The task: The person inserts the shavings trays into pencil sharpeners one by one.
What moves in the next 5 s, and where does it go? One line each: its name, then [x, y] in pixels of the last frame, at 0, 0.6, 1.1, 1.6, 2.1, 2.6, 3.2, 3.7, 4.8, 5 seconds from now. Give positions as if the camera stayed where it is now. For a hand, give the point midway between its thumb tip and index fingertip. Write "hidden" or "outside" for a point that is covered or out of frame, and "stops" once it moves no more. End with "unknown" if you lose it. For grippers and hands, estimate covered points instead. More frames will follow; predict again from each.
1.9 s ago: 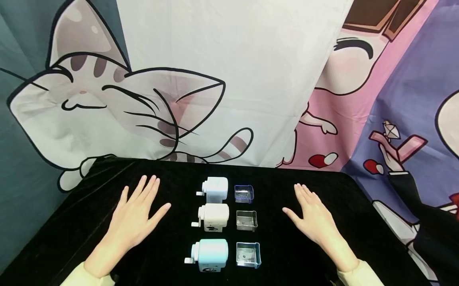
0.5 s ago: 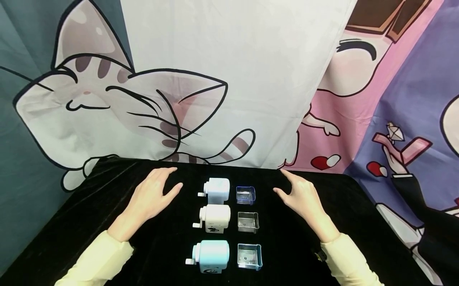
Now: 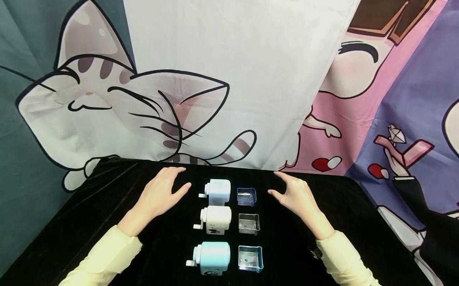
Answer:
left hand: [186, 177] [192, 178] [196, 181] [200, 183] [206, 184] [208, 185] [210, 188] [213, 188] [222, 191] [222, 191]
right hand: [272, 182] [265, 186] [263, 187] [262, 188] [260, 192] [258, 194] [255, 197] [252, 198] stops

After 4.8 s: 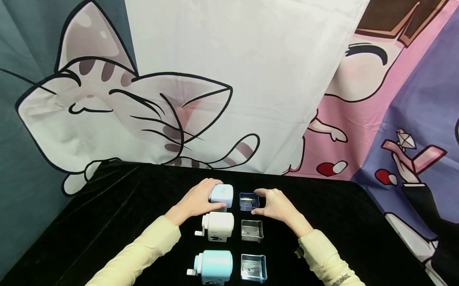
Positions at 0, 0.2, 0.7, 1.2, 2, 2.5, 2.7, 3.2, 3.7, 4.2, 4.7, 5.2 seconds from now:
dark blue transparent shavings tray: [250, 202] [249, 202] [249, 202] [249, 202] [249, 202] [249, 202] [247, 202] [245, 201] [241, 203] [239, 203] stops
right hand: [253, 203] [253, 203] [252, 203] [251, 203] [251, 204] [251, 204] [250, 204] [247, 204] [244, 205] [241, 205] stops

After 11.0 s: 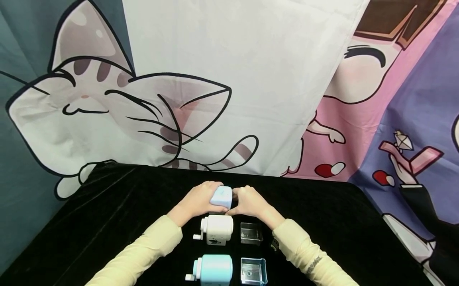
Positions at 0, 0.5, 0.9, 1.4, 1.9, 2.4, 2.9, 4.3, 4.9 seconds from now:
left hand: [224, 198] [223, 193] [221, 193] [223, 195] [224, 203] [222, 209] [223, 218] [222, 227] [223, 227]
right hand: [227, 207] [231, 205] [233, 203] [237, 202] [242, 207] [244, 214] [245, 221] [247, 233] [253, 236]

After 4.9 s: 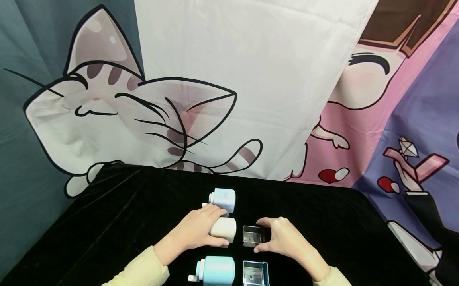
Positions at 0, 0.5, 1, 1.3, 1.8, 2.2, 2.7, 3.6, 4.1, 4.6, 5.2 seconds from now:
clear gray shavings tray: [254, 237] [254, 236] [254, 236] [254, 237] [254, 237] [253, 237] [254, 236] [247, 235] [244, 236] [242, 235] [239, 236]
right hand: [255, 238] [258, 241] [258, 240] [258, 240] [257, 242] [256, 241] [256, 241] [250, 239] [246, 239] [243, 239] [240, 240]

